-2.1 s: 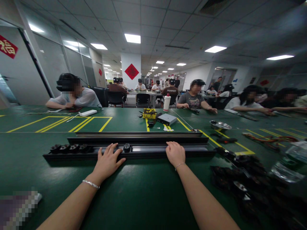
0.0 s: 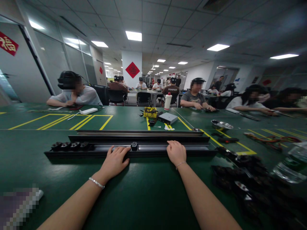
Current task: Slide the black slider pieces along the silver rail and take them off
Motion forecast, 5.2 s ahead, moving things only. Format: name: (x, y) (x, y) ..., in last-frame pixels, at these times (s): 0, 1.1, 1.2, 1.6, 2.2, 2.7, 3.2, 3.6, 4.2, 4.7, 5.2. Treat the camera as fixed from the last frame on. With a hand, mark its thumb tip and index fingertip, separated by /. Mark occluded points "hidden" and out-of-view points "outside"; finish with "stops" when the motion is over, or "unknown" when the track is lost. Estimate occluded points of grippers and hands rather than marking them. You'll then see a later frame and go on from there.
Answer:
black slider piece: (134, 146) (137, 146) (137, 146) (137, 146) (138, 146) (140, 146) (142, 146) (142, 146) (145, 146) stops
right hand: (170, 146)/(167, 142) (149, 154)/(146, 148) (146, 156)/(143, 149) (146, 158)/(141, 150) (147, 157)/(141, 149) (149, 157)/(143, 149) (150, 155)/(145, 150) (150, 155)/(145, 150) (151, 154)/(148, 153) stops

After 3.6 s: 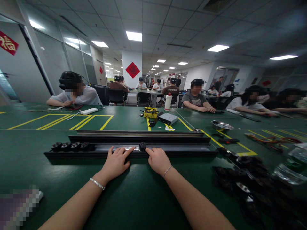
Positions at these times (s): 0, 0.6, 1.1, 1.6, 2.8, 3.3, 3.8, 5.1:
black slider piece: (142, 147) (145, 147) (146, 147) (146, 147) (151, 147) (151, 147) (155, 147) (160, 147)
right hand: (150, 156)/(145, 150) (152, 155)/(149, 153) (152, 155)/(149, 153) (154, 155)/(148, 152) (158, 153)/(154, 152) (158, 153)/(154, 152) (160, 151)/(157, 151) (166, 148)/(165, 148)

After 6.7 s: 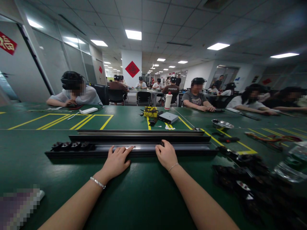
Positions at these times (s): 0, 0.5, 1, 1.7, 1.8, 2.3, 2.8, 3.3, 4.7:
black slider piece: (163, 145) (164, 146) (167, 145) (169, 145) (169, 145) (170, 144) (171, 145) (173, 145) (182, 145)
right hand: (158, 147)/(157, 147) (162, 146)/(161, 141) (165, 145)/(166, 139) (167, 146)/(169, 138) (167, 146)/(169, 137) (169, 146)/(170, 137) (170, 146)/(172, 137) (172, 146)/(174, 137) (180, 146)/(182, 138)

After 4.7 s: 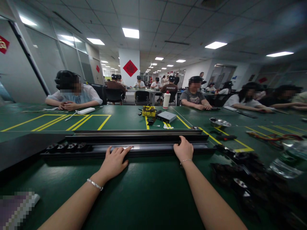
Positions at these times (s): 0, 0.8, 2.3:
black slider piece: (180, 144) (190, 144) (198, 142)
right hand: (178, 145)/(180, 137) (188, 145)/(190, 138) (197, 144)/(197, 139)

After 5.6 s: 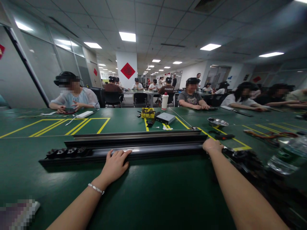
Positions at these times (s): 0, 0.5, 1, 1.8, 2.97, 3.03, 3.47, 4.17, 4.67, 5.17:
left hand: (126, 161)/(131, 151) (126, 162)/(130, 152) (126, 161)/(130, 153) (126, 161)/(130, 153) (126, 161)/(130, 154) (126, 161)/(129, 154) (126, 162)/(129, 154) (127, 163)/(130, 152) (118, 152)/(117, 144) (94, 151)/(84, 145)

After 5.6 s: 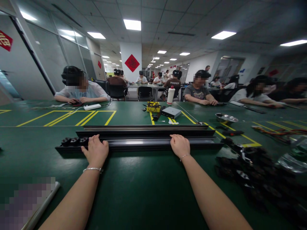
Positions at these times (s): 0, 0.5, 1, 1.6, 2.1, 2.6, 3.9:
black slider piece: hidden hidden (101, 140) (105, 140) (106, 140) (108, 141) (113, 141)
left hand: (103, 141)/(99, 135) (105, 139)/(95, 134) (105, 140)/(100, 137) (108, 140)/(104, 137) (110, 140)/(105, 136) (112, 140)/(106, 136) (117, 141)/(108, 133)

